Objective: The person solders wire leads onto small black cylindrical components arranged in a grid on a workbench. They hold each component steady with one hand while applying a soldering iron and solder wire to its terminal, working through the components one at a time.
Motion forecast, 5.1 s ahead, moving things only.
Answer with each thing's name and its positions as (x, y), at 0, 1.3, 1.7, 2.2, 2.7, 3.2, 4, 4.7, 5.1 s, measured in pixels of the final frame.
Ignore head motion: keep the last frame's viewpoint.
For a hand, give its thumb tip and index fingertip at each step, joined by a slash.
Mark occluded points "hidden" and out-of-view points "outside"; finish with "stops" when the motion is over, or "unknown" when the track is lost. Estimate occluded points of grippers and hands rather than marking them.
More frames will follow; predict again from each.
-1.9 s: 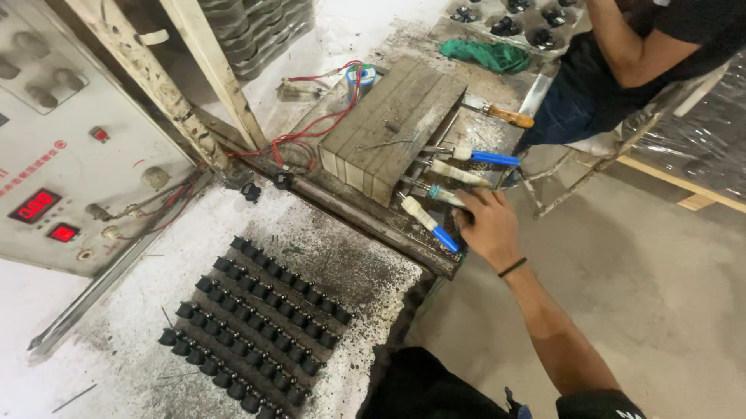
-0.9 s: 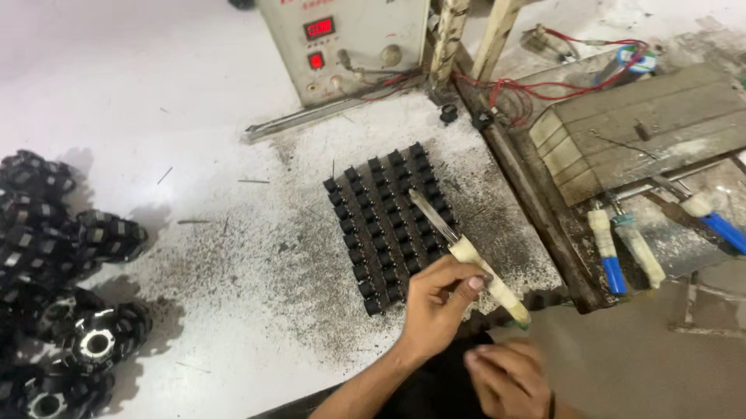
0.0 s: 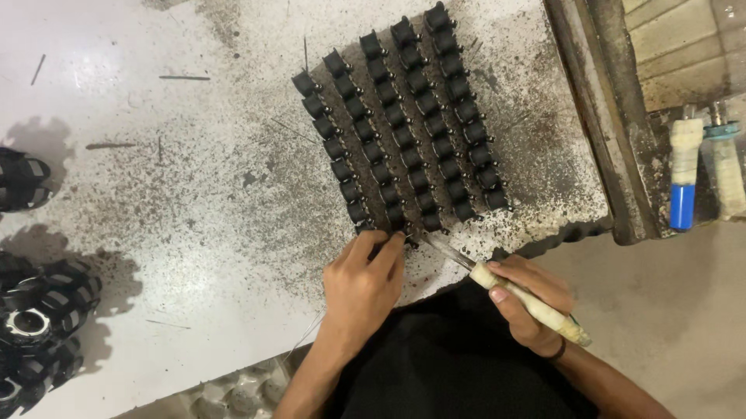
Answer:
soldering iron with cream taped handle: (492, 280) (496, 279) (500, 277) (490, 258) (487, 255) (499, 252) (532, 226) (484, 226) (493, 219)
thin solder wire: (312, 331) (410, 233) (411, 236) (404, 211) (403, 209) (405, 208) (392, 215) (403, 188) (400, 185)
left hand: (396, 251)/(400, 235) (400, 252)/(403, 234) (401, 251)/(402, 238) (387, 228)/(395, 210) (395, 227)/(399, 216) (396, 232)/(400, 216) (374, 235)/(383, 213) (383, 209)/(390, 196) (387, 206)/(396, 191)
right hand: (496, 288)/(494, 264) (501, 289)/(498, 266) (516, 289)/(511, 268) (500, 268)/(507, 250) (502, 263)/(502, 245) (517, 260)/(518, 243) (554, 231)/(550, 220) (501, 232)/(500, 221) (509, 228)/(509, 215)

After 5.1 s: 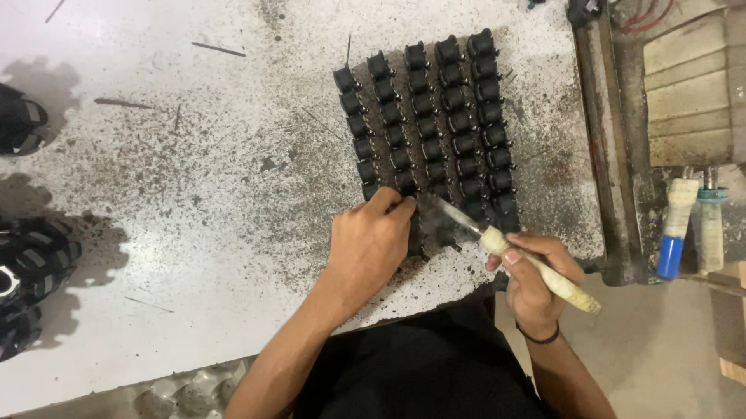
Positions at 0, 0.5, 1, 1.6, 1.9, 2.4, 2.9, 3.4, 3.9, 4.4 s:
soldering iron with cream taped handle: (499, 244) (494, 243) (488, 213) (496, 207) (494, 205) (503, 202) (525, 192) (487, 182) stops
thin solder wire: (416, 198) (422, 192) (411, 168) (416, 173) (415, 173) (416, 173) (416, 170) (406, 150) stops
left hand: (400, 216)/(411, 202) (400, 212)/(409, 199) (386, 181)/(408, 156) (398, 186)/(406, 175) (399, 193)/(407, 176) (396, 192)/(407, 180) (398, 194)/(408, 183) (385, 166)/(400, 148) (394, 168)/(398, 163) (389, 165)/(398, 157)
right hand: (511, 255)/(512, 243) (510, 251)/(509, 241) (502, 220)/(502, 209) (510, 208)/(508, 200) (510, 205)/(507, 197) (515, 208)/(513, 198) (540, 196)/(535, 186) (499, 184)/(498, 173) stops

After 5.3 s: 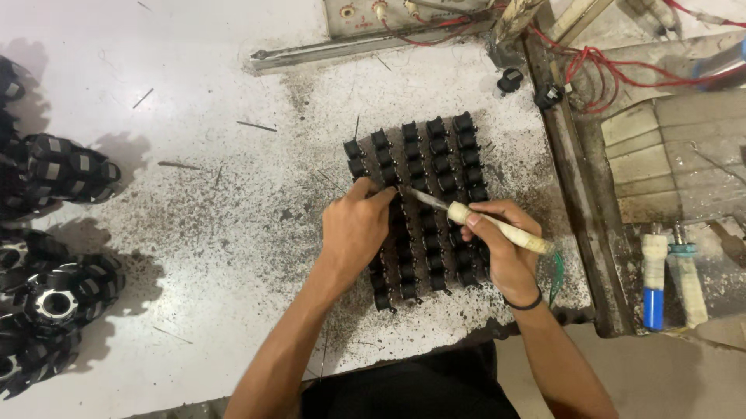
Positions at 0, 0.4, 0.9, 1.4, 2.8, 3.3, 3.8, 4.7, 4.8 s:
soldering iron with cream taped handle: (464, 215) (466, 214) (476, 211) (470, 213) (464, 187) (463, 183) (456, 168) (460, 170) (463, 167)
thin solder wire: (399, 189) (401, 187) (403, 186) (403, 181) (397, 167) (395, 162) (383, 135) (391, 155) (390, 152)
left hand: (383, 199)/(394, 188) (388, 196)/(390, 198) (389, 200)/(398, 191) (391, 196)/(393, 191) (388, 182)/(394, 172) (388, 173)/(386, 173) (365, 137)/(379, 123) (383, 166)/(387, 162) (383, 164)/(387, 161)
right hand: (474, 217)/(471, 208) (477, 213)/(475, 206) (487, 213)/(483, 207) (483, 214)/(480, 207) (479, 185)/(476, 179) (480, 180)/(476, 174) (466, 168)/(463, 161) (474, 167)/(471, 162) (473, 168)/(470, 164)

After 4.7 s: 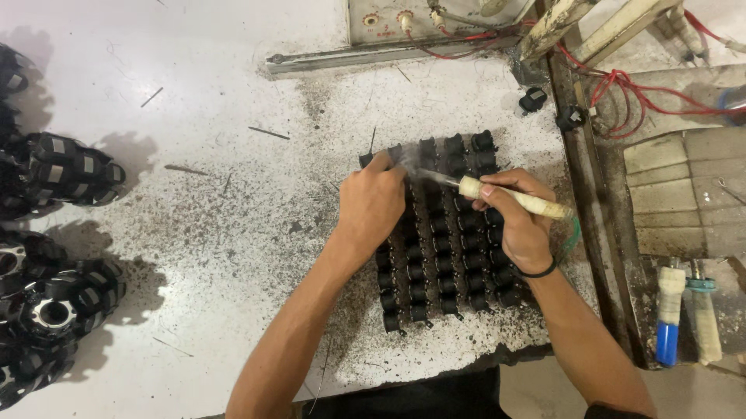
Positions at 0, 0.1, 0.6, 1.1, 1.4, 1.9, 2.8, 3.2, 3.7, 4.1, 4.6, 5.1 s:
soldering iron with cream taped handle: (476, 189) (478, 186) (509, 173) (465, 170) (467, 172) (471, 174) (505, 172) (491, 175) (496, 174) (496, 177) (498, 172) (509, 191)
thin solder wire: (406, 169) (405, 167) (406, 162) (398, 148) (401, 150) (402, 151) (448, 50) (430, 143) (432, 144) (433, 145) (431, 142) (433, 153)
left hand: (397, 180)/(400, 176) (397, 178)/(401, 175) (401, 175)/(405, 169) (385, 159)/(395, 147) (390, 154)/(397, 152) (395, 159)/(396, 160) (426, 79)/(426, 69) (415, 152)/(426, 146) (422, 153)/(425, 152) (420, 154)/(422, 155) (422, 147)/(425, 149) (418, 165)/(422, 158)
right hand: (490, 187)/(488, 182) (489, 188)/(486, 183) (515, 176)/(511, 169) (476, 171)/(473, 165) (478, 172)/(476, 167) (485, 173)/(482, 168) (519, 176)/(515, 171) (503, 177)/(501, 171) (508, 175)/(505, 171) (513, 175)/(512, 170) (509, 175)/(507, 170) (526, 192)/(525, 183)

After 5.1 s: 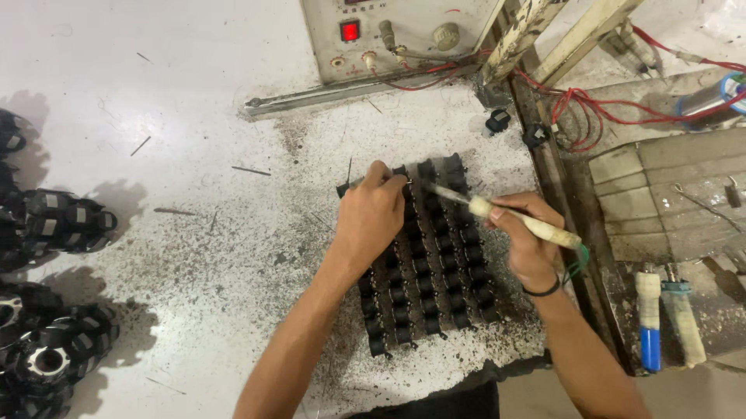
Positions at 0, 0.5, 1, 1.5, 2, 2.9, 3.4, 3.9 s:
soldering iron with cream taped handle: (485, 208) (475, 207) (484, 206) (502, 206) (477, 229) (485, 226) (514, 224) (482, 244)
thin solder wire: (408, 178) (411, 183) (411, 185) (405, 175) (413, 204) (414, 203) (404, 190) (416, 219)
left hand: (395, 190)/(399, 184) (401, 192)/(405, 188) (399, 195)/(405, 188) (401, 188)/(398, 185) (402, 217)/(406, 206) (405, 212)/(408, 208) (400, 203)/(395, 202) (403, 231)/(410, 223)
right hand: (500, 209)/(499, 200) (487, 205)/(484, 201) (492, 207)/(491, 202) (510, 208)/(510, 202) (489, 231)/(488, 224) (495, 228)/(495, 221) (520, 227)/(519, 219) (492, 246)/(492, 238)

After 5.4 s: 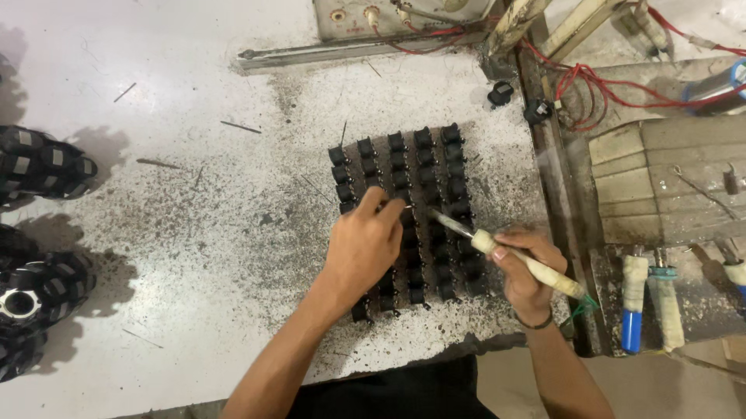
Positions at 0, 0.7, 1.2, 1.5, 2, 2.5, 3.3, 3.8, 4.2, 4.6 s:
soldering iron with cream taped handle: (488, 244) (481, 247) (487, 241) (489, 244) (482, 268) (492, 265) (523, 263) (492, 290) (496, 292) (498, 292)
thin solder wire: (407, 204) (416, 213) (415, 210) (413, 203) (416, 229) (419, 228) (409, 221) (423, 249) stops
left hand: (392, 218)/(397, 207) (401, 224)/(409, 215) (403, 223)/(409, 215) (406, 214)/(401, 211) (402, 241)/(409, 231) (404, 244)/(411, 237) (403, 237)/(400, 232) (407, 268)/(414, 254) stops
right hand: (503, 245)/(503, 237) (496, 248)/(494, 240) (500, 246)/(498, 237) (505, 244)/(502, 235) (497, 272)/(496, 263) (504, 270)/(502, 261) (532, 273)/(532, 265) (507, 294)/(507, 284) (509, 298)/(508, 287) (511, 299)/(511, 290)

